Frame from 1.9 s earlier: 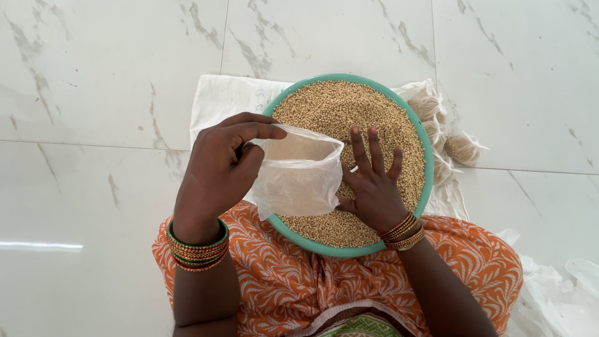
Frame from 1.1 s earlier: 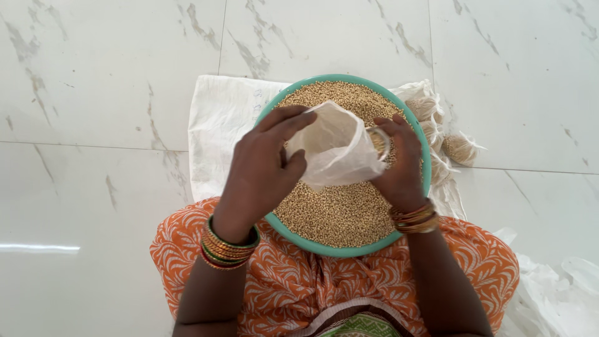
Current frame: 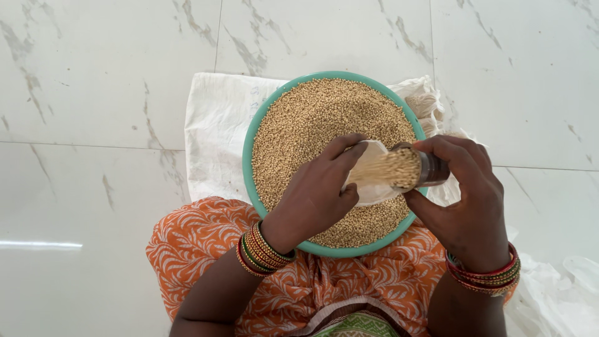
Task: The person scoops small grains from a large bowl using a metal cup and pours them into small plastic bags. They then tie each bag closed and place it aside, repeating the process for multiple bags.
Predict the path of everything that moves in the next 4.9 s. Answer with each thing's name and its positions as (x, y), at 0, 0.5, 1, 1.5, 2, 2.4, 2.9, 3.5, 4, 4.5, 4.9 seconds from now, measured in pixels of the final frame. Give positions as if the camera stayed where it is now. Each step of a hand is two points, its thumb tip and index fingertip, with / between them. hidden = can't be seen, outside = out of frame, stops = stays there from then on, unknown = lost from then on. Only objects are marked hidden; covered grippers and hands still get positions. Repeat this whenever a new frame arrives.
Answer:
small steel cup: (418, 168) (423, 166) (421, 166) (417, 165) (406, 166) (427, 143) (417, 170) (370, 146) (369, 141) stops
small clear plastic bag: (373, 174) (373, 175) (375, 175) (373, 174) (369, 175) (373, 170) (337, 154) (328, 157) stops
left hand: (351, 189)/(363, 142) (348, 190)/(362, 143) (351, 190)/(364, 142) (352, 189)/(365, 141) (351, 190)/(366, 141) (348, 180)/(369, 135) (312, 167)/(335, 111) (301, 170)/(326, 116) (299, 166)/(322, 116) (304, 168)/(327, 117) (307, 168)/(329, 118)
right hand: (404, 190)/(421, 146) (412, 189)/(425, 147) (416, 191)/(424, 149) (407, 189)/(403, 150) (398, 184)/(381, 151) (411, 169)/(445, 116) (409, 186)/(410, 154) (360, 156)/(366, 130) (348, 145)/(360, 132) (352, 164)/(385, 113) (341, 166)/(356, 121)

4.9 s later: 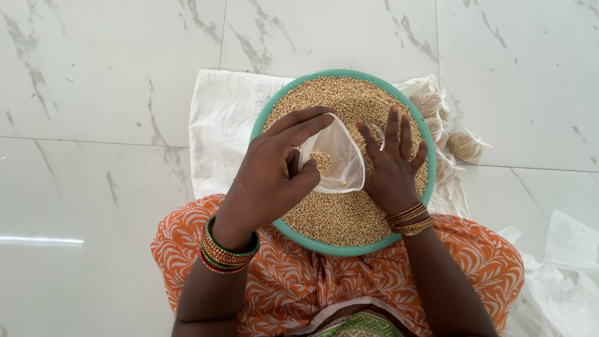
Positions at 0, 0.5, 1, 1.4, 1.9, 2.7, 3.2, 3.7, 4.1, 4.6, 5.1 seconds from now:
small steel cup: (370, 139) (370, 139) (370, 139) (370, 139) (370, 142) (423, 150) (418, 166) (416, 169) (409, 171) (402, 174) (397, 174)
small clear plastic bag: (332, 156) (336, 150) (334, 151) (332, 151) (338, 158) (354, 166) (356, 169) (354, 172) (351, 173) stops
left hand: (308, 168)/(330, 118) (316, 162)/(330, 110) (316, 161)/(327, 116) (314, 159)/(324, 116) (313, 156)/(332, 127) (330, 163)/(353, 131) (332, 172)/(357, 131) (330, 181)/(356, 135) stops
right hand: (344, 166)/(359, 122) (357, 177)/(372, 124) (357, 169)/(372, 123) (344, 182)/(354, 134) (358, 161)/(379, 128) (412, 172)/(447, 131) (409, 191)/(445, 150) (406, 194)/(442, 149) (398, 196)/(428, 149) (388, 200)/(410, 151) (385, 198)/(409, 144)

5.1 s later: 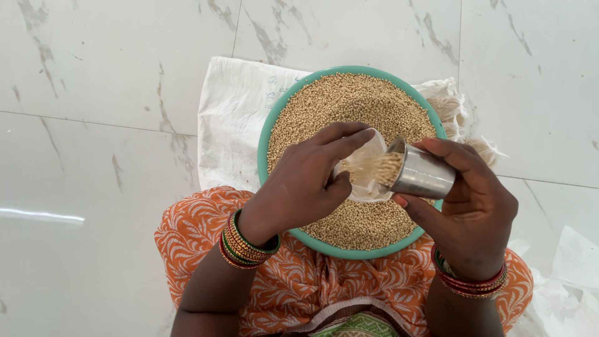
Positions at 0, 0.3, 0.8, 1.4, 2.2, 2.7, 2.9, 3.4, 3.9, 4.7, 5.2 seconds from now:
small steel cup: (419, 170) (415, 168) (401, 167) (394, 156) stops
small clear plastic bag: (364, 168) (363, 168) (358, 168) (363, 167) (390, 185) (387, 184) (387, 191) (369, 173) (356, 219) (371, 177) (366, 182)
left hand: (344, 178)/(373, 130) (343, 177)/(370, 131) (342, 176)/(370, 128) (339, 170)/(369, 127) (363, 172)/(346, 165) (358, 168)/(355, 164) (362, 177)/(358, 176) (372, 148)/(380, 154) (383, 179)/(371, 179) (376, 167)/(369, 159) (364, 156)/(372, 149)
right hand: (401, 195)/(430, 142) (397, 192)/(432, 141) (390, 192)/(423, 150) (415, 173)/(432, 144) (439, 168)/(451, 172) (439, 182)/(449, 186) (453, 181)/(469, 165) (368, 207)/(371, 198) (387, 182)/(396, 182) (386, 150)/(387, 149) (372, 162)/(397, 136)

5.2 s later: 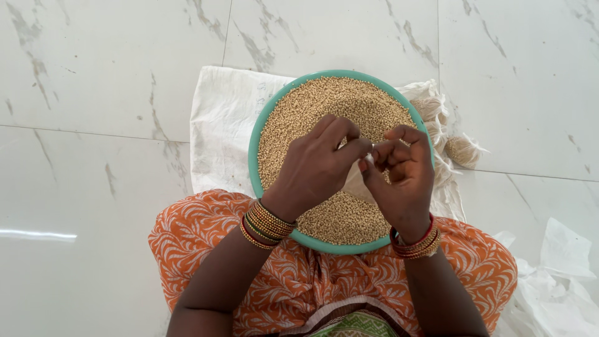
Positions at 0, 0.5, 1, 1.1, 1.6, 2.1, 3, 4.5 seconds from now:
small clear plastic bag: (359, 181) (360, 168) (359, 156) (357, 154) (364, 158) (362, 153) (374, 155) (476, 154)
left hand: (356, 156)/(364, 148) (366, 155)/(369, 155) (362, 154)/(366, 145) (360, 156)/(364, 147) (359, 161)/(356, 155) (343, 158)/(345, 160) (352, 161)/(352, 159) (342, 141)/(343, 140)
right hand: (365, 161)/(388, 135) (363, 147)/(377, 150) (371, 148)/(373, 141) (373, 150)/(374, 142) (390, 136)/(391, 140) (382, 132)/(387, 140) (406, 132)/(401, 129) (475, 142)/(474, 137)

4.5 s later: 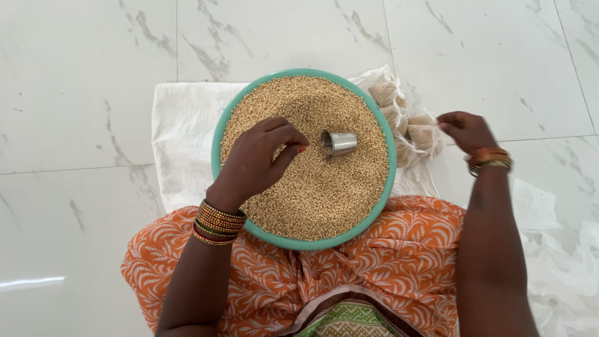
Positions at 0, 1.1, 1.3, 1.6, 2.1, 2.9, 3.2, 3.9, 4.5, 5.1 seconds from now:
small clear plastic bag: hidden (497, 179) (398, 168) (337, 154) (332, 158) (313, 153) (338, 155) (333, 179) (338, 179) (327, 172)
left hand: (299, 147)/(300, 145) (303, 152)/(308, 131) (339, 183)/(325, 108) (316, 151)/(300, 96) (317, 152)/(299, 115) (302, 133)/(273, 93) (345, 176)/(279, 95) (340, 187)/(329, 123) (331, 175)/(324, 130) (311, 155)/(310, 124)
right hand: (440, 125)/(439, 120) (539, 171)/(542, 169) (432, 161)/(439, 153) (386, 149)/(390, 124) (345, 167)/(364, 101) (336, 174)/(340, 152) (341, 169)/(356, 141) (339, 185)/(346, 148) (350, 170)/(351, 137) (337, 169)/(339, 157)

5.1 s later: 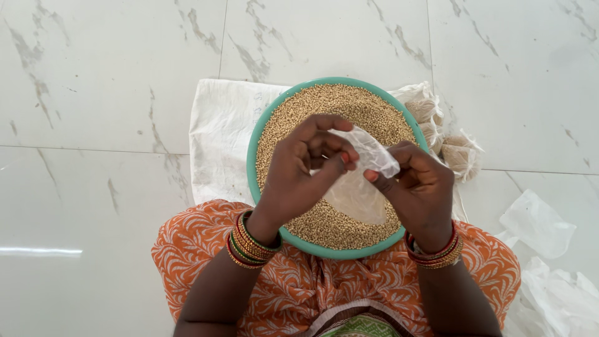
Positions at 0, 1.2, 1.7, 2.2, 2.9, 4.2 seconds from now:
small steel cup: hidden hidden (367, 151) (343, 170) (336, 151) (348, 164)
small clear plastic bag: (360, 175) (352, 161) (302, 135) (299, 132) (299, 133) (304, 136)
left hand: (347, 155)/(350, 124) (320, 153)/(339, 159) (282, 140)/(297, 114) (283, 138)/(296, 98) (280, 135)/(296, 97) (288, 135)/(301, 101)
right hand: (370, 173)/(374, 161) (387, 158)/(389, 143) (361, 166)/(361, 132) (334, 181)/(342, 161) (321, 158)/(332, 122) (342, 183)/(358, 145)

